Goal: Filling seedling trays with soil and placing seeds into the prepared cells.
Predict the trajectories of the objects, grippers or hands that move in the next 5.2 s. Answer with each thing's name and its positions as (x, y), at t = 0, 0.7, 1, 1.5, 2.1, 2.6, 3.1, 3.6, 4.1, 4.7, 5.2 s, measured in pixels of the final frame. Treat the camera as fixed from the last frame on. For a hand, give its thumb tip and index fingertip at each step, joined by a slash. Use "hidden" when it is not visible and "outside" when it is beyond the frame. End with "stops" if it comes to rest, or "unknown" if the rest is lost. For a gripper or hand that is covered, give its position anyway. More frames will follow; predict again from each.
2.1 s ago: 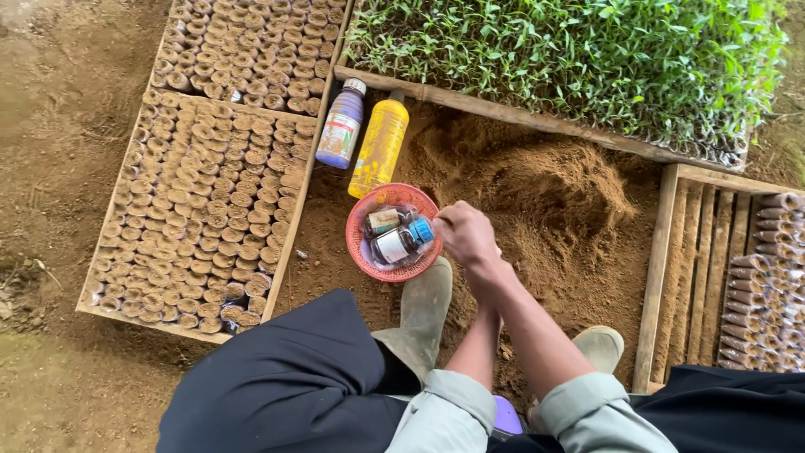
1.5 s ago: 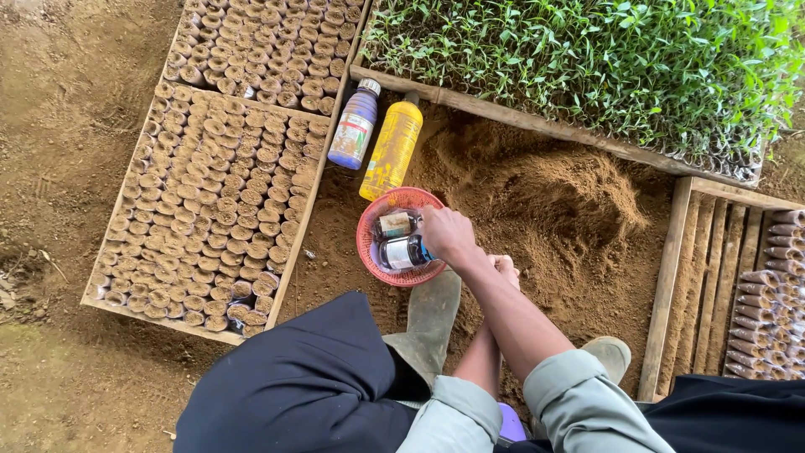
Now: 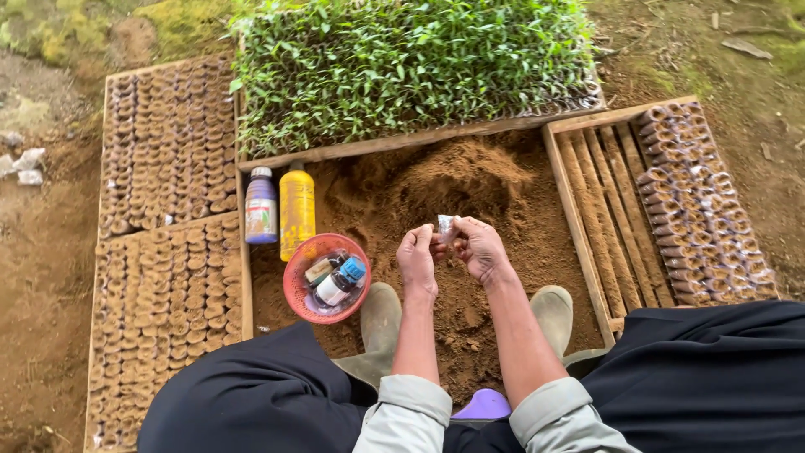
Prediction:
small clear plastic seedling bag: (445, 228) (476, 228) (471, 228) (462, 233) (453, 237) (461, 241) (456, 250) (450, 248) (429, 244) (424, 237) (427, 244)
left hand: (427, 225)/(431, 228) (474, 231)/(472, 230) (470, 230)/(467, 233) (469, 240)/(465, 247) (457, 244)/(457, 250) (441, 231)/(453, 234) (444, 237)/(448, 235) (438, 233)/(441, 235) (413, 235)/(418, 235) stops
right hand: (457, 218)/(458, 224) (485, 219)/(485, 227) (483, 218)/(481, 224) (463, 231)/(463, 237) (462, 242)/(459, 241) (469, 240)/(471, 238) (462, 244)/(465, 243) (449, 239)/(460, 239) (451, 222)/(458, 208) (460, 237)/(457, 234) (458, 232)/(458, 233)

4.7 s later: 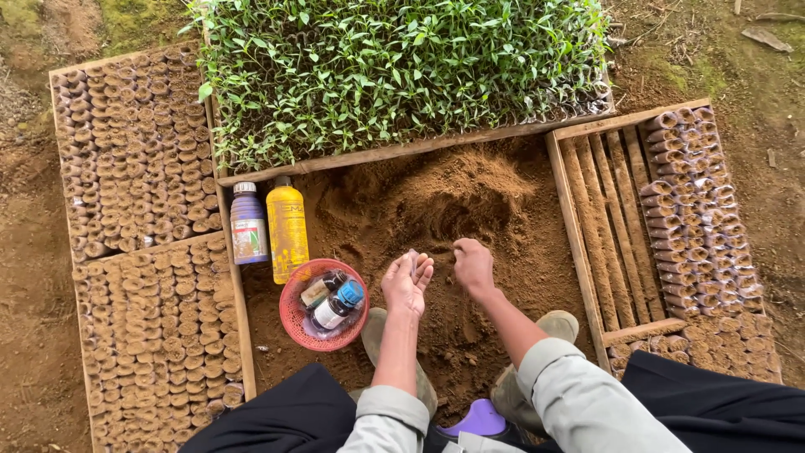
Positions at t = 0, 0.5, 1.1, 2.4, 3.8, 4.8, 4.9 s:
small clear plastic seedling bag: (416, 263) (420, 272) (427, 282) (444, 287) (438, 290) stops
left hand: (403, 256)/(409, 256) (410, 260)/(413, 259) (414, 267)/(419, 266) (437, 273)/(438, 276) (426, 271)/(432, 276) stops
right hand: (454, 254)/(451, 250) (454, 266)/(453, 265) (434, 293)/(440, 288) (451, 289)/(456, 290) (458, 293)/(448, 283) stops

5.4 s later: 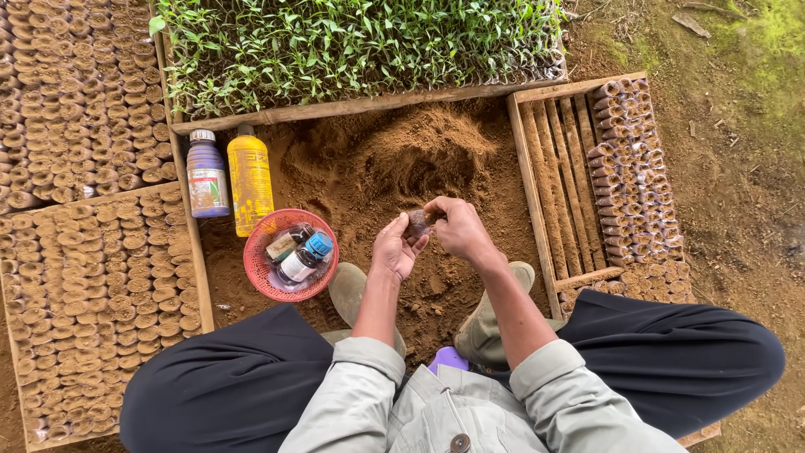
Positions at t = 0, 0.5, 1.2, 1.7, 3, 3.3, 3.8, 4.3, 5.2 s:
small clear plastic seedling bag: (418, 224) (417, 224) (423, 234) (422, 225) (407, 207) stops
left hand: (403, 213)/(410, 216) (403, 213)/(410, 215) (416, 220)/(420, 224) (415, 214)/(420, 214) (392, 202)/(401, 194) stops
right hand: (439, 226)/(422, 217) (435, 218)/(419, 208) (432, 222)/(428, 224) (426, 214)/(424, 211) (444, 207)/(442, 208) (439, 200)/(436, 198) (424, 206)/(420, 201) (424, 208)/(418, 199) (420, 204)/(413, 192)

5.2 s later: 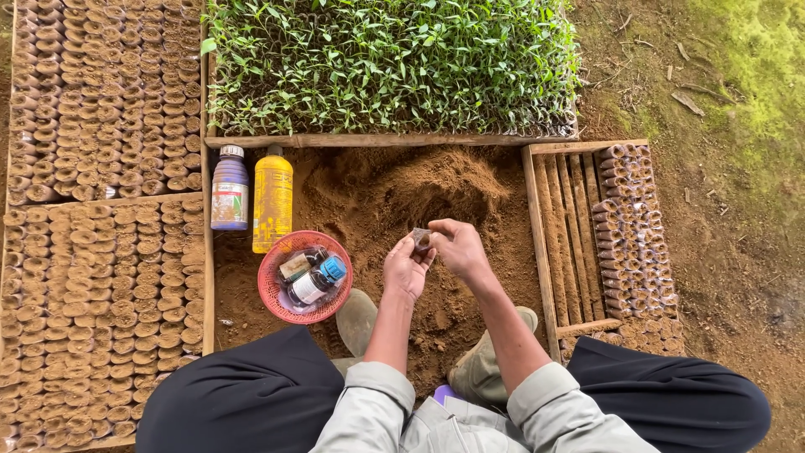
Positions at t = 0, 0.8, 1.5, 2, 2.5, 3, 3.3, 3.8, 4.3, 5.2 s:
right hand: (435, 239)/(428, 227) (431, 257)/(426, 237) (450, 250)/(448, 248) (442, 249)/(441, 241) (449, 240)/(446, 234) (438, 236)/(433, 229) (435, 237)/(429, 230) (434, 241)/(426, 230) (430, 241)/(421, 228) (427, 248)/(424, 240)

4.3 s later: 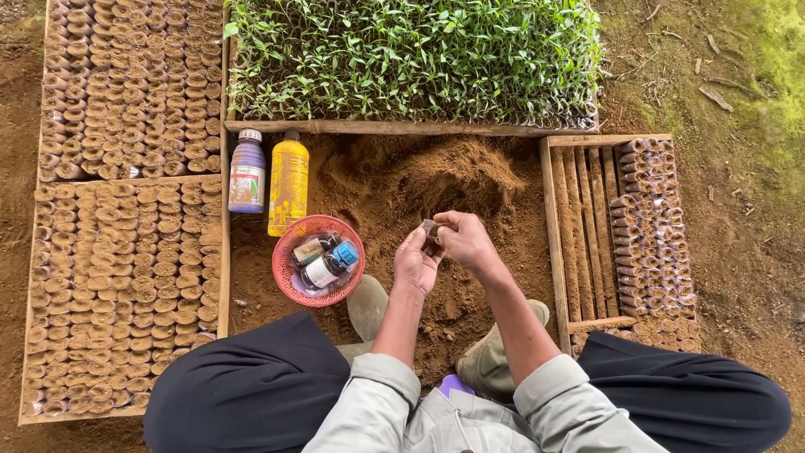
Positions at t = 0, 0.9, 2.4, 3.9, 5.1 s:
small clear plastic seedling bag: (430, 234) (431, 237) (414, 230) (426, 235) (422, 231)
left hand: (419, 229)/(424, 223) (418, 229)/(428, 228) (398, 223)/(410, 215) (416, 224)/(421, 219) (406, 226)/(420, 222)
right hand: (442, 234)/(434, 220) (439, 240)/(436, 232) (445, 253)/(437, 241) (431, 233)/(421, 225) (449, 233)/(454, 224)

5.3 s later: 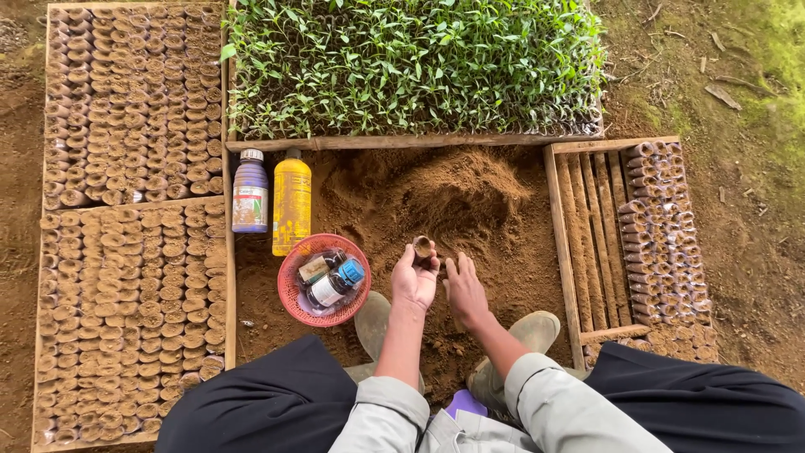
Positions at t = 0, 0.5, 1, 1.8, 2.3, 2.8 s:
small clear plastic seedling bag: (423, 250) (426, 251) (427, 253) (431, 256) (443, 260) (460, 258)
left hand: (405, 244)/(419, 241) (409, 244)/(421, 239) (412, 243)/(421, 235) (419, 245)/(430, 241) (427, 248)/(438, 243) (443, 243)/(457, 239)
right hand: (449, 278)/(451, 258) (453, 252)/(453, 243) (434, 246)/(418, 241) (438, 250)/(441, 254) (456, 259)/(459, 266) (457, 259)/(466, 247)

